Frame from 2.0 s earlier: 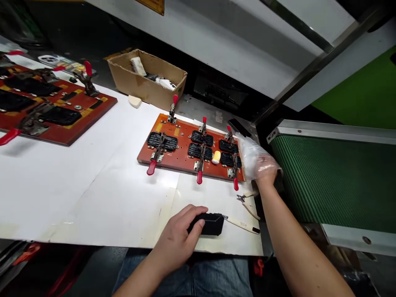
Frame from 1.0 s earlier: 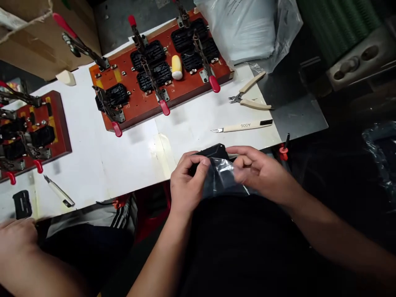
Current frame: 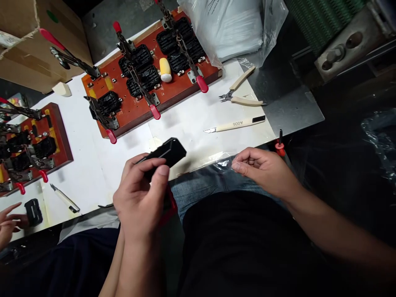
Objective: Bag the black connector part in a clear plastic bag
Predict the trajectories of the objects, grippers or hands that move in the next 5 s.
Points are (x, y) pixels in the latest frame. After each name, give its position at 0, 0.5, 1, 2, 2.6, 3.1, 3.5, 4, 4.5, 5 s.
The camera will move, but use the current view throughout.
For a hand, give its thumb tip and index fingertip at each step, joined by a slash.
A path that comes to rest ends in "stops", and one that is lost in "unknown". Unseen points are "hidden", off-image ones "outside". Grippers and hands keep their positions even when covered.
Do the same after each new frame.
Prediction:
black connector part: (166, 155) (189, 156) (207, 161) (206, 165) (204, 165) (202, 165) (201, 165) (197, 184) (205, 177) (204, 167)
small clear plastic bag: (220, 167) (214, 176) (212, 185) (212, 185) (215, 179) (214, 180) (216, 177) (213, 180) (219, 172) (216, 177)
left hand: (167, 166)/(165, 161) (200, 176)/(190, 159) (216, 186)/(211, 168) (208, 176)/(208, 174) (208, 174)/(207, 173) (206, 174)/(205, 173) (206, 173)/(206, 170) (206, 193)/(203, 187) (215, 183)/(218, 181) (204, 178)/(206, 180)
right hand: (233, 164)/(234, 166) (217, 177)/(226, 177) (219, 182)/(215, 177) (216, 183)/(218, 188) (226, 173)/(218, 175) (224, 177)/(218, 176) (223, 180)/(231, 181) (216, 177)/(235, 180) (217, 189)/(216, 187) (222, 173)/(225, 174)

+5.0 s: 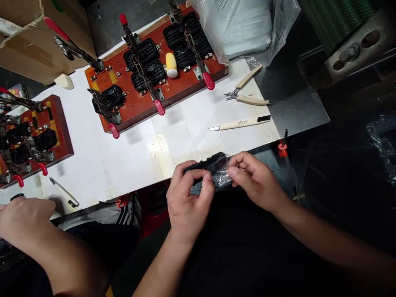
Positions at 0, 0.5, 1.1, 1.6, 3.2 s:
black connector part: (207, 164) (186, 170) (190, 190) (186, 175) (200, 164)
small clear plastic bag: (220, 175) (231, 163) (204, 178) (204, 170) (201, 166)
left hand: (207, 176)/(209, 177) (183, 177)/(160, 157) (188, 188)/(186, 190) (171, 182)/(177, 173) (175, 186)/(175, 174)
right hand: (226, 171)/(229, 172) (245, 151)/(252, 156) (218, 184)/(213, 184) (202, 192)/(196, 186) (220, 163)/(219, 146)

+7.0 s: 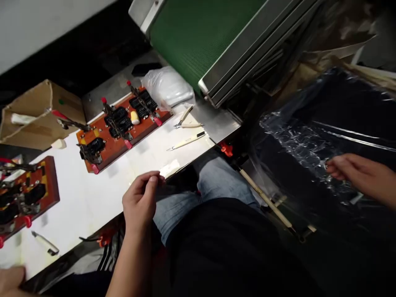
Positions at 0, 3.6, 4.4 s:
large white paper sheet: hidden (242, 176) outside
left hand: (157, 177)/(158, 174) (166, 158)/(163, 153) outside
right hand: (331, 156)/(325, 167) (230, 192)/(231, 192) outside

